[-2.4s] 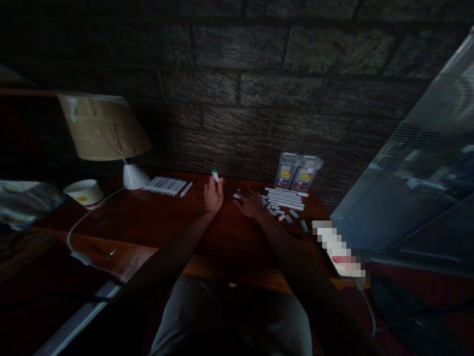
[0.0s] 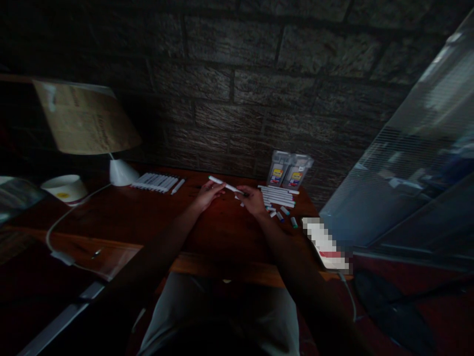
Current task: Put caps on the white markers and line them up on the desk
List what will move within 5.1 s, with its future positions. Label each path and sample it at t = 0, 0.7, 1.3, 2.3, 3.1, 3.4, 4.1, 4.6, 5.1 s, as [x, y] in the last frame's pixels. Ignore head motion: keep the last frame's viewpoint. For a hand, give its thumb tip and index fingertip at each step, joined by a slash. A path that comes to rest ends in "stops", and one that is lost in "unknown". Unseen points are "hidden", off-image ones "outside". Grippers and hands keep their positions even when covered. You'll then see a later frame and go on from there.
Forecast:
white marker with green end: [223, 184] [229, 185] [226, 195] [223, 195] [221, 192] [221, 194] [220, 191] [217, 195] [214, 194]
white cap with green tip: [243, 193] [243, 191] [243, 191] [237, 191] [235, 190] [235, 190] [233, 188] [229, 196] [226, 193]
left hand: [226, 185]/[222, 184] [236, 194]/[235, 186] [233, 196]/[236, 194] [233, 195]/[236, 190] [233, 193]/[233, 190] [232, 194]/[233, 190] [232, 191]/[231, 189] [237, 197]/[225, 197] [233, 191]/[223, 195]

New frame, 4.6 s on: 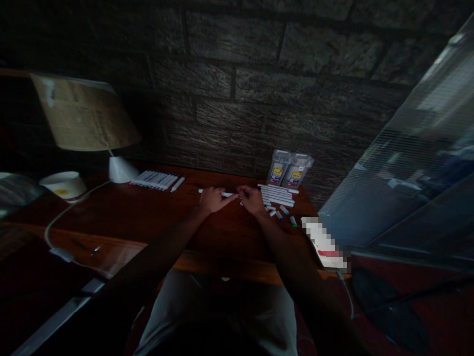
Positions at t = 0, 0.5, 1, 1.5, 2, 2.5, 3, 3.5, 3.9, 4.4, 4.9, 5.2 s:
left hand: [236, 195]/[224, 195] [233, 190]/[223, 194] [231, 190]/[228, 188] [229, 189]/[228, 185] [227, 187]/[227, 186] [233, 191]/[225, 194] [236, 195]/[225, 194] [234, 192]/[223, 197] stops

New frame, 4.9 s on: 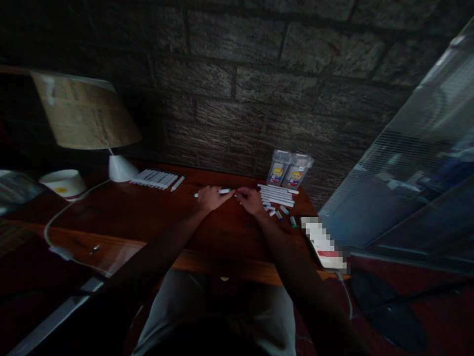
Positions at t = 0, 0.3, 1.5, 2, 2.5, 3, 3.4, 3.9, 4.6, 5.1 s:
white marker with green end: [213, 193] [212, 193] [214, 194] [213, 194] [217, 190] [220, 191] [221, 188] [223, 190] [225, 192] [232, 187]
white cap with green tip: [226, 191] [226, 190] [227, 194] [226, 194] [229, 187] [233, 190] [235, 187] [237, 188] [237, 193] [245, 191]
left hand: [234, 192]/[221, 194] [234, 192]/[220, 194] [234, 194]/[221, 197] [233, 192]/[221, 196] [229, 189]/[226, 188] [231, 193]/[233, 190] [229, 190]/[232, 187] [230, 192]/[231, 187] [228, 193]/[231, 191] [223, 187]/[217, 173]
right hand: [237, 192]/[234, 194] [236, 192]/[234, 194] [238, 193]/[234, 193] [237, 191]/[235, 192] [236, 189]/[236, 182] [237, 191]/[235, 186] [238, 190]/[236, 184] [239, 192]/[238, 184] [235, 195]/[231, 189] [242, 193]/[237, 189]

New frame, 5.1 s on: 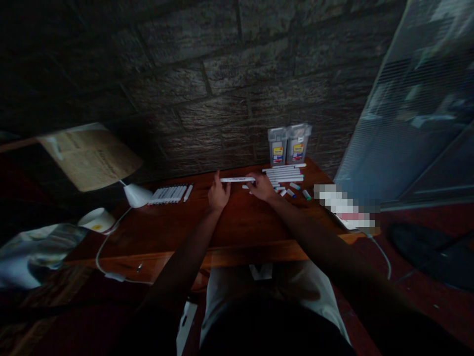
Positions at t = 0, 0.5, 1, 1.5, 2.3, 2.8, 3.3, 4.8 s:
white marker with green end: [237, 180] [239, 183] [240, 187] [242, 179] [245, 175] [246, 175] [242, 181] hidden
left hand: [229, 182]/[219, 171] [232, 187]/[230, 188] [231, 186]/[229, 181] [228, 183]/[226, 181] [232, 188]/[231, 187] [232, 184]/[229, 178] [235, 185]/[233, 180] [219, 187]/[208, 182]
right hand: [248, 182]/[243, 180] [246, 184]/[245, 179] [238, 190]/[240, 185] [240, 181]/[243, 185] [243, 174]/[248, 185] [249, 178]/[246, 176] [246, 183]/[244, 180] [267, 176]/[270, 178]

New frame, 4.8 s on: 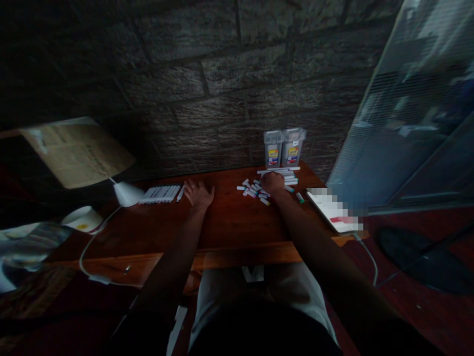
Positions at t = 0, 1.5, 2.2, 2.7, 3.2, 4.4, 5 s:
left hand: [214, 187]/[203, 182] [219, 191]/[225, 187] [222, 188]/[221, 179] [227, 188]/[231, 184] [228, 187]/[233, 182] stops
right hand: [263, 178]/[265, 180] [246, 188]/[242, 186] [241, 186]/[237, 183] [242, 186]/[238, 183] [242, 186]/[237, 182] [241, 188]/[238, 182] [239, 187]/[237, 184]

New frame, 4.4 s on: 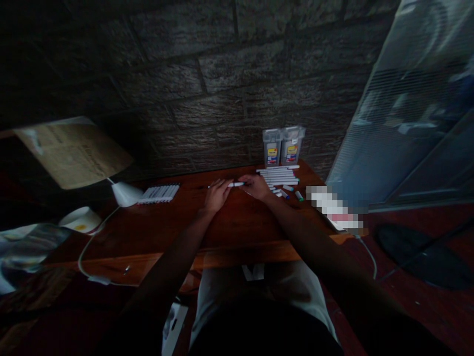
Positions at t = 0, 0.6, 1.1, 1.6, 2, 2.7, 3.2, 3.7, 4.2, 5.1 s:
white marker with teal end: [221, 186] [223, 186] [223, 191] [223, 189] [223, 190] [222, 191] [219, 191] [218, 195] [212, 194] [201, 178]
white cap with teal tip: [239, 184] [237, 183] [237, 184] [235, 184] [234, 184] [234, 186] [231, 188] [229, 192] [222, 189] [192, 171]
left hand: [230, 186]/[235, 181] [230, 187]/[234, 184] [234, 189]/[236, 184] [232, 188]/[233, 186] [232, 188]/[233, 183] [234, 190]/[234, 185] [236, 189]/[228, 191] [235, 191]/[227, 196] [229, 189]/[222, 194] [200, 173]/[203, 173]
right hand: [240, 187]/[237, 181] [237, 186]/[236, 183] [237, 185]/[237, 180] [238, 186]/[236, 182] [239, 184]/[236, 181] [238, 187]/[236, 185] [239, 184]/[237, 187] [240, 185]/[237, 188] [240, 185]/[237, 188] [257, 172]/[253, 172]

